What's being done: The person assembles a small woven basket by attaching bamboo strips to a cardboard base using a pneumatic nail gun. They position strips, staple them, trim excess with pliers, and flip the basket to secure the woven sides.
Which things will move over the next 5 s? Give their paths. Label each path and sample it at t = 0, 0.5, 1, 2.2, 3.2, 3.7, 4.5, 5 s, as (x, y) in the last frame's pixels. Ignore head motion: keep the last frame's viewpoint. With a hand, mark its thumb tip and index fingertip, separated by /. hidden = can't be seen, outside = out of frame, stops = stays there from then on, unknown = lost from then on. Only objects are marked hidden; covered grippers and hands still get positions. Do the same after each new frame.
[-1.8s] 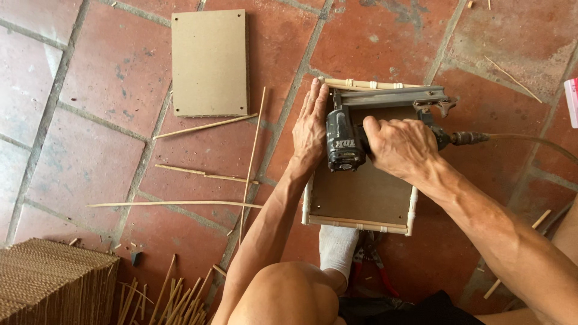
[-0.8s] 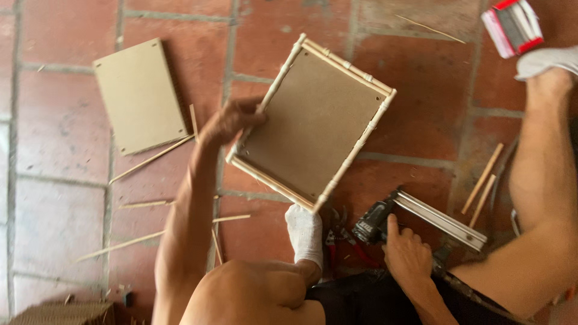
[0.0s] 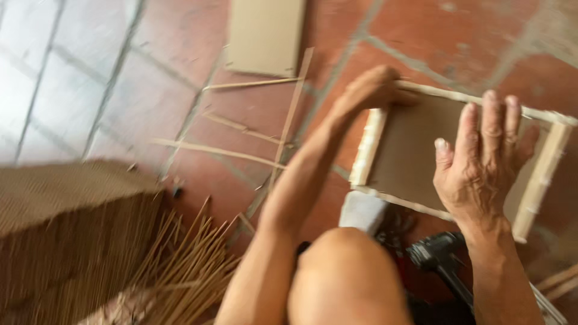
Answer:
rectangular woven basket with cardboard base: (456, 158) (442, 154) (468, 156) (471, 179) stops
red-handled cutting pliers: (395, 237) (395, 237) (395, 237) (395, 237) (395, 237) (377, 250) (378, 232) (381, 252)
thin bamboo strip: (291, 117) (291, 117) (292, 140) (413, 228) (415, 197) (412, 187) (425, 197) (500, 214)
thin bamboo strip: (221, 152) (221, 152) (234, 152) (381, 212) (412, 198) (410, 191) (424, 202) (415, 223)
left hand: (401, 97)/(415, 89) (259, 143)/(262, 134) (278, 155)/(279, 151) (340, 204)/(349, 193) (370, 187)/(370, 182) (379, 188)/(376, 182) (384, 199)/(378, 197) (306, 154)/(307, 155)
right hand: (439, 147)/(471, 113) (412, 143)/(439, 119) (416, 145)/(441, 118) (414, 215)/(425, 214) (355, 265)/(387, 239) (367, 267)/(385, 247) (359, 241)/(369, 224) (370, 262)/(389, 247)

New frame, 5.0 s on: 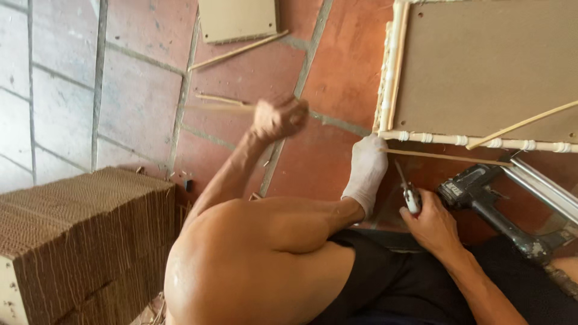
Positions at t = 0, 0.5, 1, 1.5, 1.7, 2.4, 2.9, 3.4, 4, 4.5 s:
rectangular woven basket with cardboard base: (488, 70) (488, 70) (488, 70) (480, 78) (467, 83) (475, 71) (475, 71) (452, 83) (454, 85) (459, 80)
pneumatic nail gun: (497, 203) (497, 203) (497, 203) (497, 203) (497, 203) (497, 203) (497, 203) (497, 203) (497, 203) (508, 213)
thin bamboo strip: (524, 123) (524, 123) (565, 117) outside (495, 83) (477, 38) (473, 23) (451, 35) (451, 35) (458, 25)
thin bamboo strip: (443, 156) (443, 161) (512, 139) outside (508, 78) (447, 131) stops
pair of short bamboo offcuts: (230, 107) (254, 87) stops
left hand: (305, 107)/(307, 107) (354, 140)/(355, 140) (364, 107)/(358, 96) (380, 94)/(366, 56) (367, 105)/(354, 69) (448, 22)/outside (436, 32)/(451, 8) (428, 33)/(446, 19) (476, 27)/(503, 19) (491, 20)/(507, 13)
right hand: (400, 208)/(418, 189) (435, 181)/(437, 162) (539, 149)/(532, 134) outside (483, 73)/(496, 88) (461, 22)/(463, 24) (462, 15)/(464, 7) (485, 24)/outside outside (477, 232)/(499, 206)

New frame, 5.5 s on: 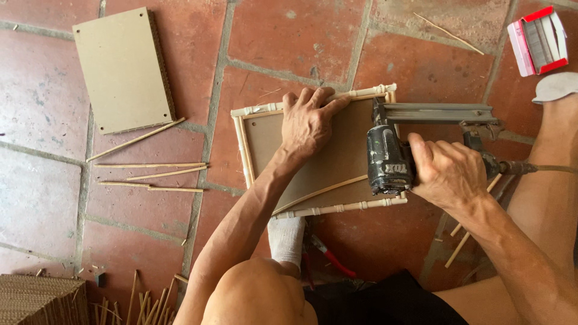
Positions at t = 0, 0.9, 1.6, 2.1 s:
pneumatic nail gun: (415, 149) (395, 151) (367, 149) (338, 149)
thin bamboo strip: (316, 105) (333, 102) (318, 102) (322, 100)
left hand: (325, 110)/(346, 98) (330, 106)/(338, 101) (283, 114)/(297, 98) (260, 116)/(268, 106)
right hand: (401, 164)/(417, 138) (392, 157)/(399, 150) (372, 153)/(374, 146) (347, 159)/(348, 142)

